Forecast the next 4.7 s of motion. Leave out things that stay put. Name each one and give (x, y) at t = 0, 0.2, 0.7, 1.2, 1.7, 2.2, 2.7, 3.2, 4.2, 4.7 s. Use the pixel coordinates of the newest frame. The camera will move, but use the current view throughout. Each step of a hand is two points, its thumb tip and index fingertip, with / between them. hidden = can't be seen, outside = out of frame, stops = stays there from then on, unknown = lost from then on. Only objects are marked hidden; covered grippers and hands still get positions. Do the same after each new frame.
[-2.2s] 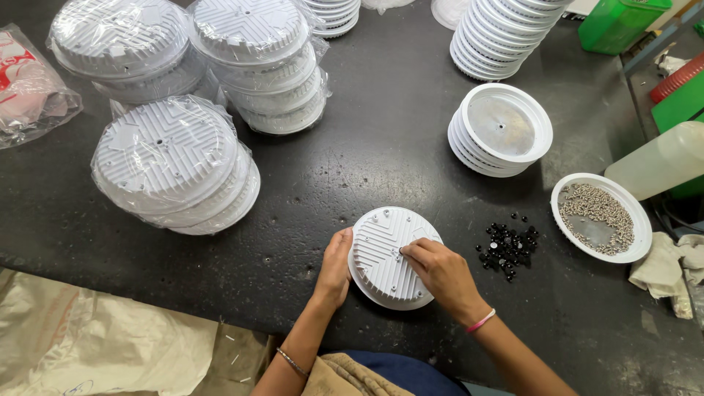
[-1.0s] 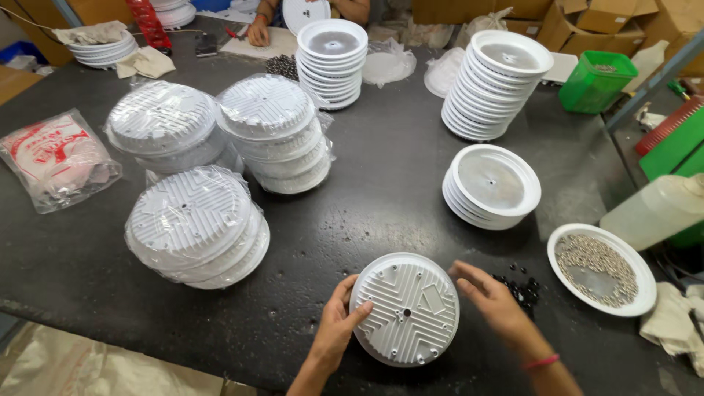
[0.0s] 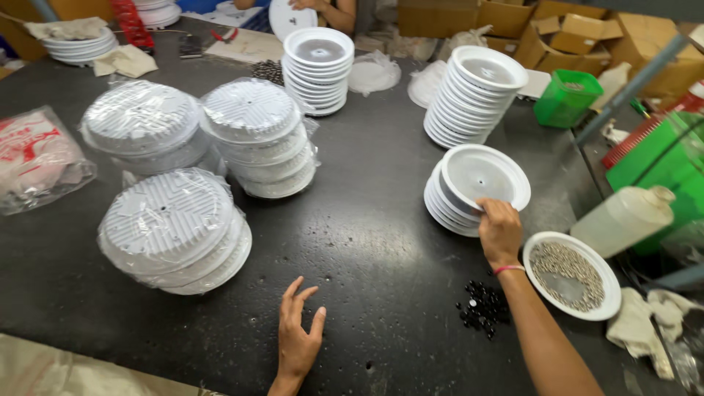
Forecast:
white round ribbed housing: (485, 180) (480, 184) (473, 187) (482, 185) stops
white round ribbed housing: hidden hidden hidden hidden hidden hidden hidden (352, 279) (356, 296) (363, 291)
white round ribbed housing: (166, 217) (166, 217) (166, 217) (166, 217) (198, 214) (258, 249) (301, 289) (372, 286) (389, 296) (390, 297)
clear plastic bag: (166, 220) (166, 220) (166, 220) (166, 220) (198, 218) (259, 247) (306, 290) (362, 281) (373, 293) (380, 292)
left hand: (322, 309)/(314, 289) (325, 311)/(319, 292) (337, 314)/(340, 295) (194, 277)/(189, 254) (127, 228)/(143, 221) (216, 261)/(202, 214) (301, 277)/(288, 232) (359, 276)/(368, 249) (308, 266)/(309, 265) (359, 282)/(353, 270)
right hand: (485, 209)/(477, 201) (478, 211)/(470, 202) (446, 222)/(452, 200) (286, 239)/(289, 222) (253, 204)/(258, 199) (321, 249)/(311, 247) (288, 362)/(325, 275) (373, 293)/(383, 250) (415, 280)/(410, 281) (419, 284)/(413, 284)

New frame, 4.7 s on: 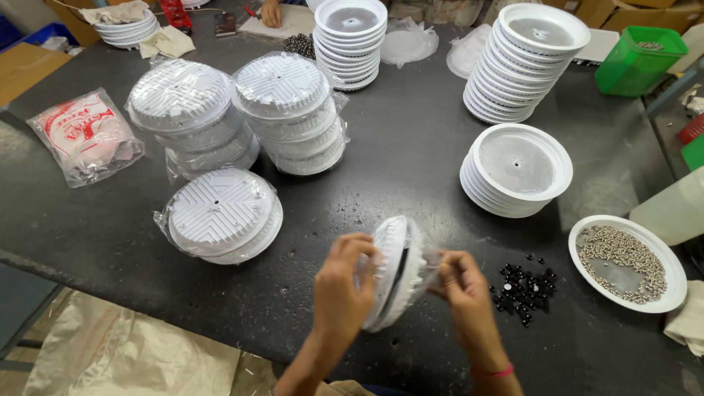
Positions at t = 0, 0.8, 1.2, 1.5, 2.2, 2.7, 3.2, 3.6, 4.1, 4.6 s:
white round ribbed housing: (384, 270) (362, 297) (381, 301) (383, 296) (384, 297) (420, 268) (411, 286) stops
clear plastic bag: (403, 272) (383, 298) (393, 301) (411, 303) (394, 296) (318, 275) (336, 259) stops
small black grommet: hidden hidden hidden hidden hidden hidden hidden hidden (457, 275) (416, 277)
left hand: (379, 261)/(373, 248) (401, 247)/(396, 247) (427, 265)/(430, 251) (339, 248)/(330, 233) (319, 251)/(322, 252) (256, 253)/(252, 256) (365, 298)/(361, 259) (354, 272)/(356, 260) (363, 270)/(357, 263) (363, 270)/(359, 267)
right hand: (444, 265)/(437, 265) (432, 308)/(415, 296) (427, 345)/(451, 263) (466, 329)/(477, 294) (437, 284)/(432, 289) (472, 258)/(471, 274) (455, 323)/(446, 330) (493, 292)/(495, 285) (461, 280)/(464, 273) (420, 281)/(422, 275)

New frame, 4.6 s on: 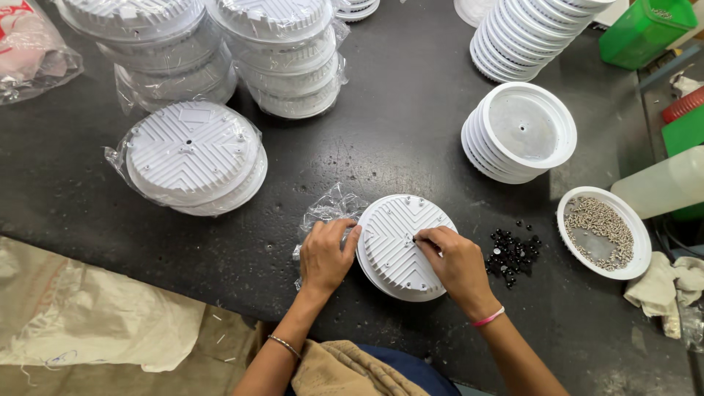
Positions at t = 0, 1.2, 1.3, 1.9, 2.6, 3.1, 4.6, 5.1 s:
white round ribbed housing: (408, 244) (406, 244) (406, 244) (424, 250) (573, 116) (533, 122) hidden hidden
clear plastic bag: (330, 216) (332, 209) (333, 208) (333, 210) (331, 212) (332, 211) (53, 276) outside
small black grommet: (415, 239) hidden hidden (429, 245) hidden hidden hidden hidden
left hand: (358, 228)/(352, 224) (358, 234)/(361, 217) (359, 234)/(363, 217) (350, 243)/(371, 230) (349, 234)/(348, 204) (347, 236)/(346, 211) (65, 265)/(41, 259) outside
right hand: (419, 243)/(420, 237) (429, 254)/(415, 244) (433, 253)/(416, 244) (488, 255)/(472, 248) (553, 165)/(560, 153) (521, 158)/(519, 147) (253, 281)/(247, 275) (236, 255)/(229, 249)

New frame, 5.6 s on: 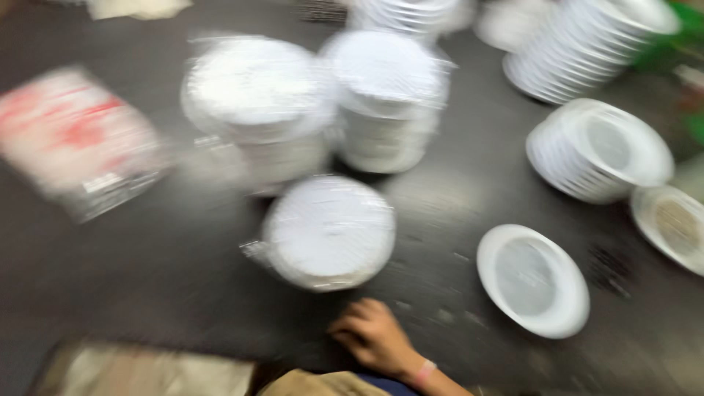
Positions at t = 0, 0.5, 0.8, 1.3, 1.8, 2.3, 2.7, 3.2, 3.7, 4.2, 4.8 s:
white round ribbed housing: (532, 280) (532, 280) (522, 281) (532, 262) (499, 282) (505, 279) (515, 278) (516, 279) (522, 280) (527, 282) (533, 283)
right hand: (341, 340)/(339, 333) (430, 325)/(436, 307) (486, 326)/(495, 300) (564, 300)/(556, 284) (597, 267)/(596, 254) (592, 248)/(590, 247) (586, 255)/(581, 251) (535, 278)/(534, 271) (534, 280)/(534, 273) (538, 280)/(532, 268) (533, 280)/(527, 269)

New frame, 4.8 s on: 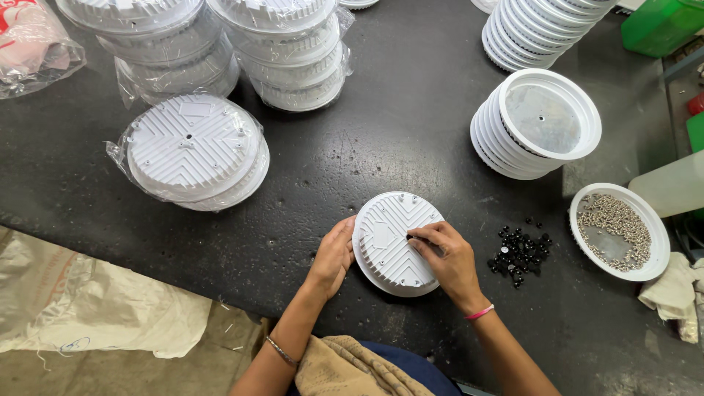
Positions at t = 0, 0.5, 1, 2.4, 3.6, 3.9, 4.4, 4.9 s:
white round ribbed housing: (400, 242) (401, 242) (396, 243) (557, 110) (541, 109) stops
white round ribbed housing: (192, 144) (192, 144) (192, 144) (192, 144) (201, 142) (224, 149) (374, 241) (411, 241)
clear plastic bag: (190, 148) (190, 148) (190, 148) (190, 148) (204, 146) (223, 148) (374, 241) (417, 243)
left hand: (348, 222)/(366, 217) (347, 223)/(364, 217) (361, 233)/(363, 219) (296, 263)/(281, 227) (131, 133)/(143, 127) (182, 167)/(152, 127) (315, 266)/(308, 197) (414, 262)/(414, 207)
right hand: (412, 244)/(411, 232) (419, 255)/(410, 237) (423, 257)/(407, 240) (555, 149)/(546, 134) (281, 148)/(278, 145) (302, 167)/(303, 153) (430, 236)/(441, 210) (444, 227)/(441, 196)

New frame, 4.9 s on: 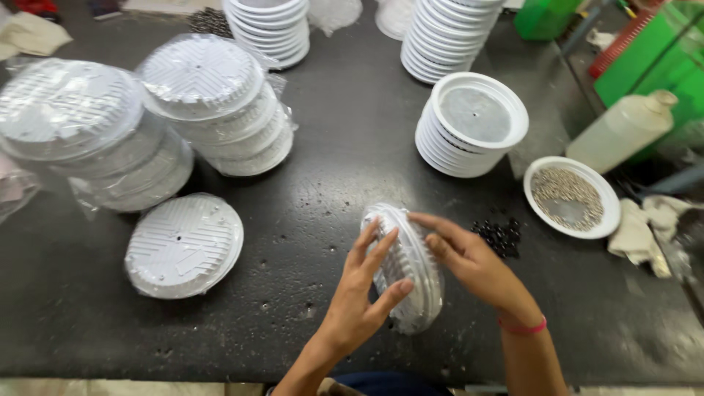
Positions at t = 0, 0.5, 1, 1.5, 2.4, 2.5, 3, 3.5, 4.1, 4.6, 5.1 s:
white round ribbed housing: (396, 267) (396, 249) (397, 245) (399, 241) (395, 277) (399, 281) (375, 280) (366, 290) (379, 291) (373, 295) (421, 245)
clear plastic bag: (403, 267) (405, 250) (409, 246) (413, 243) (413, 277) (416, 281) (398, 283) (381, 290) (394, 289) (395, 298) (309, 287)
left hand: (406, 284)/(391, 233) (388, 266)/(384, 246) unknown
right hand: (423, 244)/(412, 216) (423, 269)/(420, 255) unknown

